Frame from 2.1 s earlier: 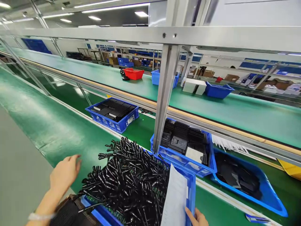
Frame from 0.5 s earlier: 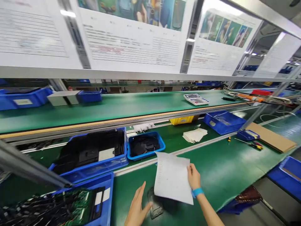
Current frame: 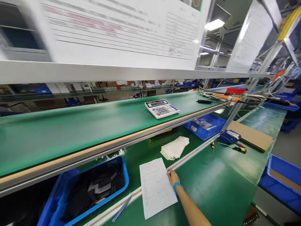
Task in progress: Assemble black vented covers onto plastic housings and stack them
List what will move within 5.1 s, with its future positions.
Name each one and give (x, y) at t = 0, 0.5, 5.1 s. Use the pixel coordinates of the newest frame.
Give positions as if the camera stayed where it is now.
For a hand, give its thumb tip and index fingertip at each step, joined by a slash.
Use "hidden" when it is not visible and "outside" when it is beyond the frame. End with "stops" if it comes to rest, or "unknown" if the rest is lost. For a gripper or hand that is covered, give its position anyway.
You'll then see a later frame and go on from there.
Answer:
right hand: (169, 174)/(167, 172) (198, 176)/(197, 176) (190, 132)/(188, 132)

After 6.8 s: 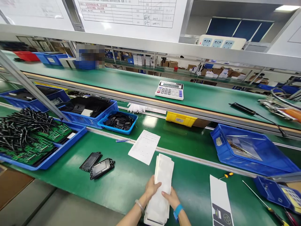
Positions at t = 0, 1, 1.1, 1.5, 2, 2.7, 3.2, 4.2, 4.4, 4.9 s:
thick stack of label sheets: (160, 190) (174, 194) (175, 194) (181, 193) (187, 193) (175, 194) (177, 190) (187, 196) (187, 194) (186, 192)
smaller stack of label sheets: hidden hidden hidden (163, 187) (151, 183) (147, 181) stops
left hand: (162, 183)/(159, 178) (179, 180)/(172, 176) (178, 179)/(172, 176) (165, 179)/(161, 175) (152, 177)/(147, 168) (171, 182)/(180, 187) (171, 191)/(175, 189) (178, 194)/(178, 184) (177, 194)/(177, 184) (177, 193)/(174, 181)
right hand: (162, 191)/(165, 185) (175, 192)/(174, 182) (176, 192)/(174, 182) (182, 195)/(182, 191) (189, 196)/(187, 190) (180, 196)/(179, 186) (203, 184)/(200, 179) (194, 188)/(192, 183) stops

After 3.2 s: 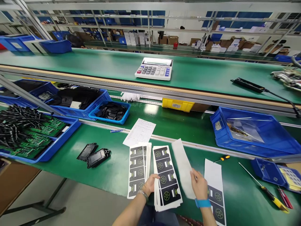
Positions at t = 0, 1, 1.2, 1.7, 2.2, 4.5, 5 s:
thick stack of label sheets: (166, 177) (173, 185) (173, 184) (171, 182) (171, 182) (165, 181) (172, 181)
left hand: (160, 178)/(165, 176) (162, 185)/(166, 174) (162, 185)/(164, 174) (161, 184)/(161, 171) (156, 185)/(157, 175) (158, 181)/(160, 165) (160, 191)/(162, 172)
right hand: (193, 172)/(191, 167) (180, 178)/(181, 171) (182, 177)/(183, 173) (181, 178)/(180, 173) (182, 178)/(181, 171) (177, 170)/(180, 162) (179, 181)/(179, 171)

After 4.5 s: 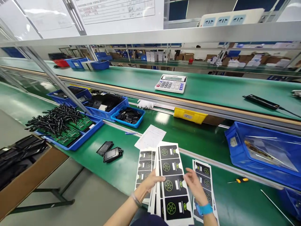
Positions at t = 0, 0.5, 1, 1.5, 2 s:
thick stack of label sheets: (171, 183) (178, 183) (185, 187) (187, 188) (182, 186)
left hand: (166, 181)/(168, 168) (167, 189)/(169, 173) (170, 189)/(171, 174) (171, 188)/(172, 173) (175, 188)/(176, 174)
right hand: (184, 175)/(187, 170) (185, 184)/(186, 177) (195, 190)/(195, 182) (197, 193)/(199, 184) (188, 195)/(188, 181)

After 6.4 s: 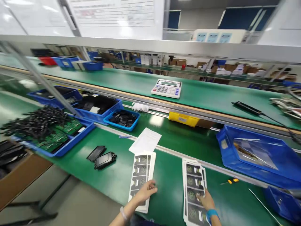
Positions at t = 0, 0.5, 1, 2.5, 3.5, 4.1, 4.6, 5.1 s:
thick stack of label sheets: (195, 191) (197, 185) (197, 185) (197, 185) (197, 185) (193, 174) (191, 171) (182, 168)
smaller stack of label sheets: (142, 179) (139, 180) (142, 184) (163, 200) (185, 190) (205, 174) (199, 167) hidden
left hand: (158, 189)/(156, 182) (131, 180)/(129, 176) unknown
right hand: (195, 191)/(198, 185) (156, 177)/(158, 175) (144, 179)/(148, 177) (179, 175)/(174, 171) (185, 173)/(181, 172) (202, 184)/(207, 186) (198, 180)/(200, 179) (192, 182)/(188, 171)

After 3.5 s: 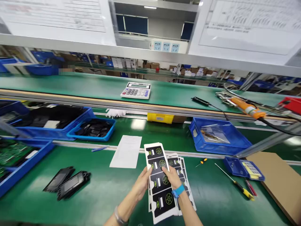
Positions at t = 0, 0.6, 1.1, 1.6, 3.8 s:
thick stack of label sheets: (181, 179) (175, 167) (171, 164) (163, 164) (177, 140)
smaller stack of label sheets: (159, 181) (181, 165) (175, 162) hidden hidden
right hand: (162, 167)/(159, 167) (181, 173)/(186, 173) (178, 170)/(180, 168) (173, 174)/(168, 165) (160, 156)/(159, 157)

